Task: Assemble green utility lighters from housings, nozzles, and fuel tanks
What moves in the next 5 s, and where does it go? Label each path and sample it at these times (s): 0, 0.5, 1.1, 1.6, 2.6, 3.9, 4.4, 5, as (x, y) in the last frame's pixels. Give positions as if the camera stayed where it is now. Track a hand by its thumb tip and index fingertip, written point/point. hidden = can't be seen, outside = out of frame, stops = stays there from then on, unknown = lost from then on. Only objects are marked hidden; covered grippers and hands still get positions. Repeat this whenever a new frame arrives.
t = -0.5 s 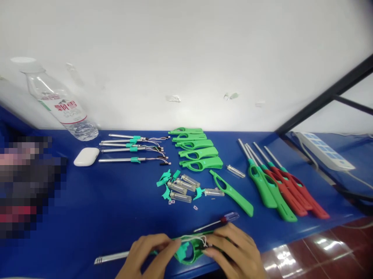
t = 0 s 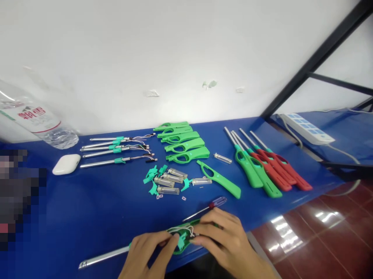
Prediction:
metal nozzle tube with teal collar and wires: (119, 252) (122, 245) (118, 244) (118, 247) (117, 252) (121, 253) (119, 254) (122, 253)
open green lighter housing half: (189, 235) (190, 233) (188, 227) (187, 226) (189, 226) (193, 229) (192, 231) (196, 228)
right hand: (193, 236)/(191, 233) (197, 235)/(189, 231) (200, 232)/(190, 231) (201, 231)/(192, 231) (202, 234)/(193, 235) (200, 236)/(192, 237) unknown

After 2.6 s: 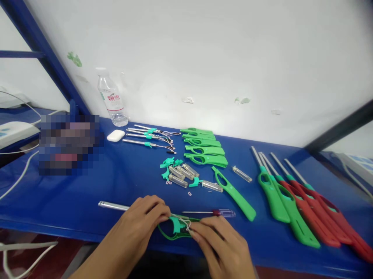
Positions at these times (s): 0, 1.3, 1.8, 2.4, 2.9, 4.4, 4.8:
metal nozzle tube with teal collar and wires: (125, 208) (127, 209) (126, 209) (128, 209) (152, 212) stops
clear fuel tank: (178, 181) (178, 181) (178, 181) (178, 181) (177, 180) (202, 180) (188, 182)
left hand: (160, 208)/(168, 220) (167, 221)/(175, 227) (166, 222)/(174, 232) (166, 219)/(175, 227) (160, 178)/(167, 176) (160, 195)/(161, 200) (159, 190)/(162, 194)

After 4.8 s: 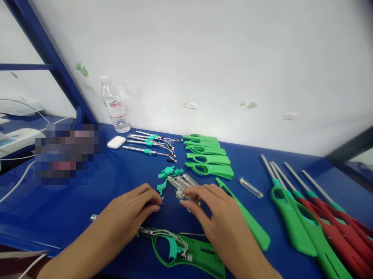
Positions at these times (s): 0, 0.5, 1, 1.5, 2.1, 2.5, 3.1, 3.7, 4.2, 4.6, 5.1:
metal nozzle tube with teal collar and wires: (144, 230) (144, 230) (144, 230) (144, 230) (144, 230) (144, 230) (105, 222) stops
clear fuel tank: (188, 197) (185, 200) (183, 206) (179, 214) (174, 227) (176, 231) (195, 224) (196, 227) (192, 237) (188, 239) (187, 239)
small silver valve lever: (162, 201) (165, 202) (169, 203) (167, 204) (167, 216) (170, 221) (184, 214) (190, 227) (186, 237) (182, 240) (180, 241)
left hand: (155, 204)/(159, 209) (153, 205)/(157, 213) (157, 199)/(170, 204) (154, 199)/(159, 209) (148, 208)/(147, 231) (149, 210)/(154, 232) (156, 227)/(166, 242) (150, 232)/(168, 241) (144, 235)/(164, 243) (140, 234)/(166, 238) (150, 227)/(166, 236)
right hand: (185, 200)/(182, 199) (182, 203)/(181, 202) (180, 208)/(179, 208) (176, 212)/(173, 214) (178, 236)/(179, 240) (181, 242)/(185, 244) (195, 230)/(188, 227) (196, 238)/(187, 238) (185, 242)/(181, 244) (188, 239)/(177, 238) (186, 238)/(173, 235)

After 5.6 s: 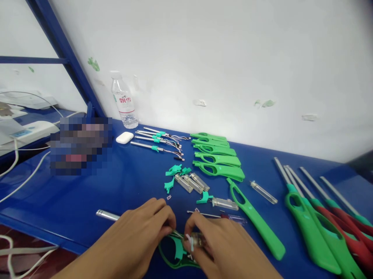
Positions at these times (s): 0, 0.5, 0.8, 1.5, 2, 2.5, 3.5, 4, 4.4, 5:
metal nozzle tube with teal collar and wires: (114, 217) (113, 216) (113, 216) (116, 218) (116, 217) (120, 219) stops
clear fuel tank: (198, 242) (198, 241) (197, 240) (206, 222) (203, 220) (213, 226) (211, 227) (210, 228) stops
small silver valve lever: (191, 243) (191, 243) (190, 242) (198, 222) (197, 218) (199, 226) (197, 227) (196, 229) stops
left hand: (162, 222)/(171, 234) (162, 217)/(176, 220) (133, 240)/(172, 222) (162, 225)/(182, 223) (177, 223)/(188, 224) (178, 227)/(183, 237) (180, 227)/(189, 235) stops
right hand: (193, 236)/(180, 236) (196, 235)/(184, 238) (194, 233)/(181, 246) (202, 236)/(194, 219) (211, 219)/(194, 213) (210, 227)/(196, 226) (209, 229)/(196, 226) (208, 229)/(195, 227) (205, 229)/(193, 230) (207, 232)/(200, 235)

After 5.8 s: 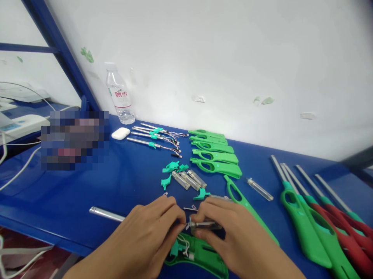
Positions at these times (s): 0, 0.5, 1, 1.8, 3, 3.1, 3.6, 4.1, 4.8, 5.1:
small silver valve lever: (188, 226) (188, 226) (187, 226) (190, 217) (189, 220) stops
left hand: (178, 221)/(185, 231) (177, 219)/(184, 232) (177, 219)/(182, 234) (180, 212)/(184, 220) (180, 211)/(183, 222) (180, 211)/(182, 222) (181, 214)/(183, 224) (178, 214)/(183, 225) (175, 216)/(184, 228) (170, 219)/(183, 229)
right hand: (200, 228)/(200, 232) (200, 229)/(196, 232) (199, 230)/(195, 232) (198, 223)/(190, 218) (199, 222)/(197, 227) (199, 223)/(196, 228) (198, 224)/(196, 229) stops

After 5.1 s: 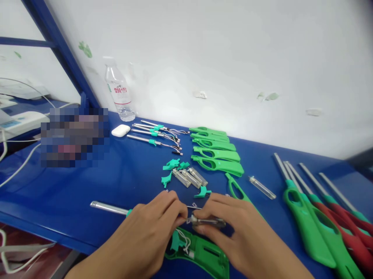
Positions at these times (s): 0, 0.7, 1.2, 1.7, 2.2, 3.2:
metal nozzle tube with teal collar and wires: (122, 212) (123, 211) (123, 211) (122, 210) (122, 210) (115, 208)
clear fuel tank: (209, 222) (210, 222) (209, 223) (209, 219) (208, 222) (210, 238)
small silver valve lever: (189, 220) (190, 221) (189, 222) (190, 216) (189, 219) (192, 234)
left hand: (171, 217)/(183, 227) (169, 215)/(184, 226) (162, 222)/(182, 229) (178, 211)/(184, 218) (173, 210)/(183, 223) (154, 225)/(174, 219)
right hand: (200, 222)/(196, 230) (198, 223)/(195, 230) (198, 225)/(194, 231) (199, 220)/(196, 224) (198, 223)/(195, 227) (206, 238)/(197, 238)

